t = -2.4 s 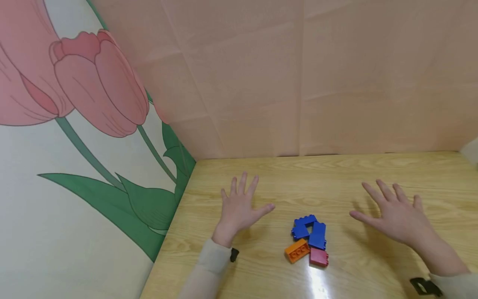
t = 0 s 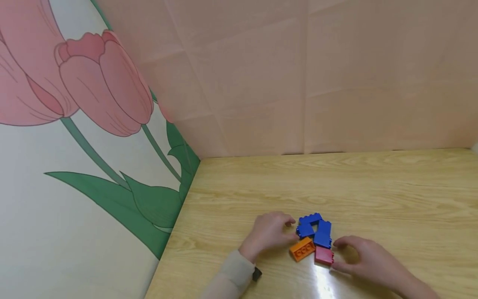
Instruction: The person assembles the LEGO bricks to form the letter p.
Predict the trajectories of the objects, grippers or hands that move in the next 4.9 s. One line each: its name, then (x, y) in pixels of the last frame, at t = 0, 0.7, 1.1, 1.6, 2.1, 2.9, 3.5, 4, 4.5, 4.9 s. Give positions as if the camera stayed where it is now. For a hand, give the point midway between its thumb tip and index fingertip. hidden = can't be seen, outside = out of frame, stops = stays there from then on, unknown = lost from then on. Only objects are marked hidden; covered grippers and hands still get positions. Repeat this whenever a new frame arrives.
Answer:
red square brick: (323, 256) (324, 256) (326, 258) (330, 252) (337, 240) (341, 207) (336, 199) (335, 196) (326, 191) (320, 190)
blue square brick: (305, 230) (305, 230) (304, 230) (301, 226) (297, 213) (308, 196) (310, 196) stops
left hand: (307, 232) (312, 235) (311, 234) (307, 230) (306, 213) (321, 196) (324, 197) stops
right hand: (341, 257) (336, 263) (339, 262) (342, 257) (346, 239) (351, 206) (345, 196) (344, 193) (335, 190) (328, 189)

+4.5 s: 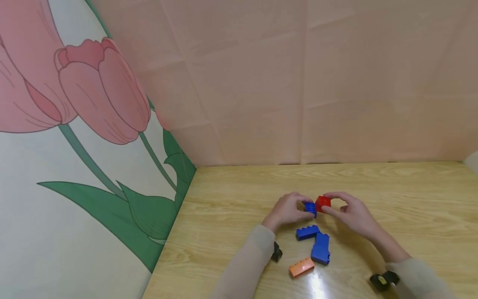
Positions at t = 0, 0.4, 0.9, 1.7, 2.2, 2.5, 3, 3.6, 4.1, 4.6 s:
red square brick: (323, 203) (317, 202) (313, 207) (311, 206) (311, 205) (311, 204) (312, 199) stops
left hand: (324, 210) (323, 210) (323, 214) (323, 214) (323, 212) (323, 212) (323, 207) (322, 201) stops
right hand: (333, 202) (326, 201) (321, 204) (319, 204) (319, 202) (319, 201) (319, 196) (325, 191) (331, 199) (326, 214)

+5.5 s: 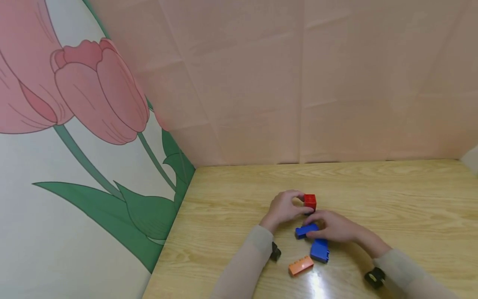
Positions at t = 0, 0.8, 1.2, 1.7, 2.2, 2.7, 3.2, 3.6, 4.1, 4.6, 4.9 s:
long blue brick: (306, 230) (308, 229) (310, 227) (314, 226) (316, 224) (319, 212) (319, 203) (318, 195) stops
right hand: (313, 230) (317, 230) (318, 229) (322, 228) (325, 225) (328, 213) (328, 201) (327, 194) stops

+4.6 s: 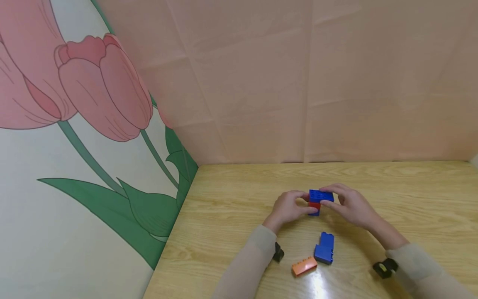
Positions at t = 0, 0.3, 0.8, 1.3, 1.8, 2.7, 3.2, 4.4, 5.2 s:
blue square brick: (327, 238) (327, 238) (327, 238) (327, 238) (327, 238) (327, 238) (325, 242) (329, 235) (327, 217)
right hand: (330, 197) (330, 199) (329, 202) (329, 202) (332, 198) (342, 230) (335, 242) (338, 234) (336, 216)

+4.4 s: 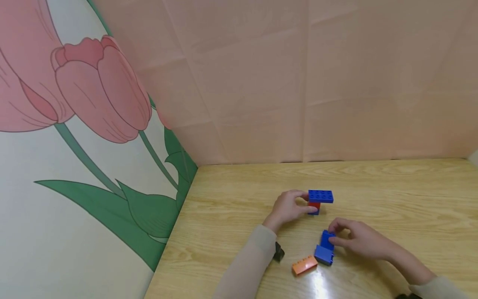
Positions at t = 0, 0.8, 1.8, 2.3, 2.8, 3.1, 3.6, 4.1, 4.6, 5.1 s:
blue square brick: (327, 239) (326, 221) (324, 194) (319, 188) (318, 188) stops
right hand: (337, 237) (336, 219) (334, 194) (330, 189) (328, 188) (327, 185) (324, 187) (324, 187) (324, 188) (329, 189)

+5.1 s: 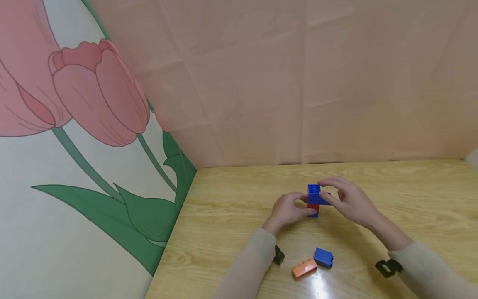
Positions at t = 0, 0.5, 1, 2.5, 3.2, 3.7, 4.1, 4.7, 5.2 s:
blue square brick: (323, 257) (323, 257) (323, 257) (333, 236) (343, 214) (342, 198) (339, 194) (334, 193) (333, 193)
right hand: (328, 191) (338, 211) (338, 238) (342, 238) (353, 215) (353, 198) (349, 194) (344, 189) (339, 190)

